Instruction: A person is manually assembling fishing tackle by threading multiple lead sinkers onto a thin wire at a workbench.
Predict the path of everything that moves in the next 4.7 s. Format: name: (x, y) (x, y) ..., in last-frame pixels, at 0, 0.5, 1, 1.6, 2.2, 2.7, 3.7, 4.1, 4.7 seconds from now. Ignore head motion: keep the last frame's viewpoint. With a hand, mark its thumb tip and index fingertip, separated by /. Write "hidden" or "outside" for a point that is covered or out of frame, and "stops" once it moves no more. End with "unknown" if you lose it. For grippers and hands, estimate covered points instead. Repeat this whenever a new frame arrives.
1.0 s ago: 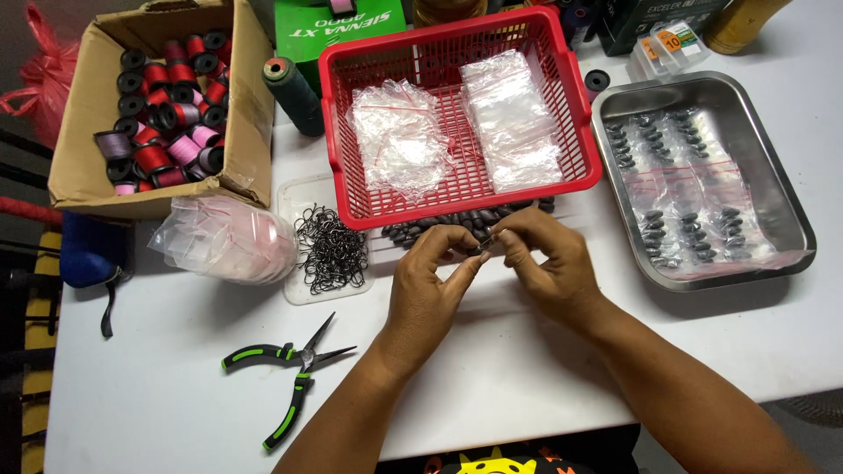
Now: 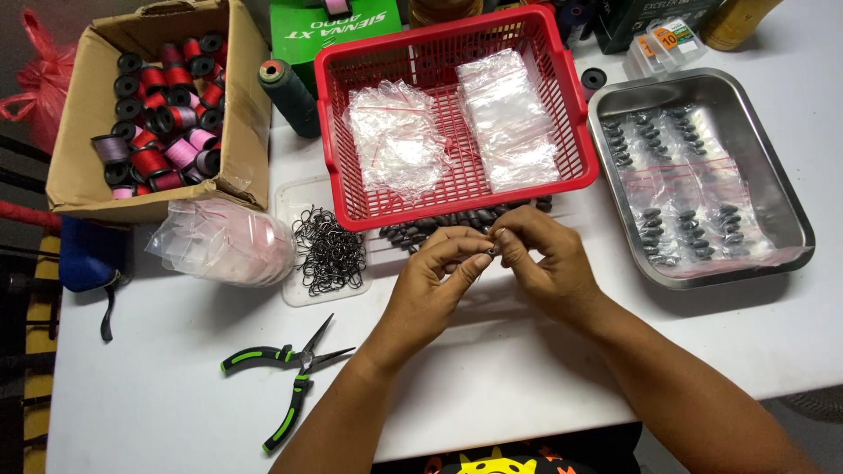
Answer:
dark oval lead sinker: (493, 250) (495, 253) (484, 259) (492, 255) (493, 257) (493, 259) (482, 254) (476, 252) (475, 252)
thin wire: (497, 245) (499, 242) (507, 258) (512, 256) (508, 265) (518, 260) (535, 228) (534, 221) (550, 200)
left hand: (487, 254)/(496, 244) (487, 256)/(497, 247) (496, 263)/(490, 255) (498, 259)/(505, 243) (492, 261)/(492, 244) (499, 267)/(504, 247) (490, 265)/(485, 248) (487, 260)/(478, 248) (488, 261)/(475, 252)
right hand: (501, 227)/(487, 235) (506, 222)/(493, 217) (506, 228)/(485, 215) (514, 222)/(496, 215) (499, 232)/(481, 228) (512, 223)/(496, 219) (554, 192)/(537, 192) (556, 186)/(541, 186) (615, 152)/(610, 143)

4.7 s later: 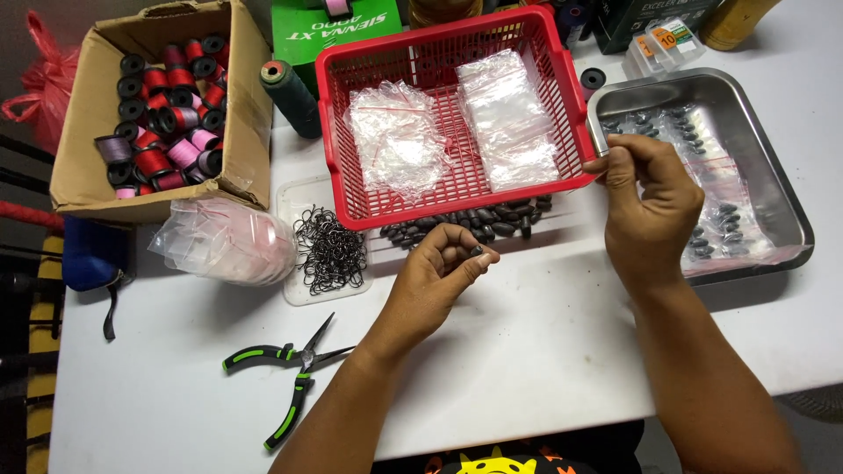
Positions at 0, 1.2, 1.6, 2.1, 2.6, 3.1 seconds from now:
left hand: (489, 259)/(476, 250) (489, 258)/(481, 246) (487, 257)/(480, 246) (478, 247)/(482, 236) (336, 210)/(355, 209) (413, 231)/(439, 241)
right hand: (616, 150)/(611, 141) (570, 162)/(568, 165) (572, 158)/(568, 169) (582, 155)/(572, 163) (598, 156)/(584, 164) (604, 156)/(589, 165)

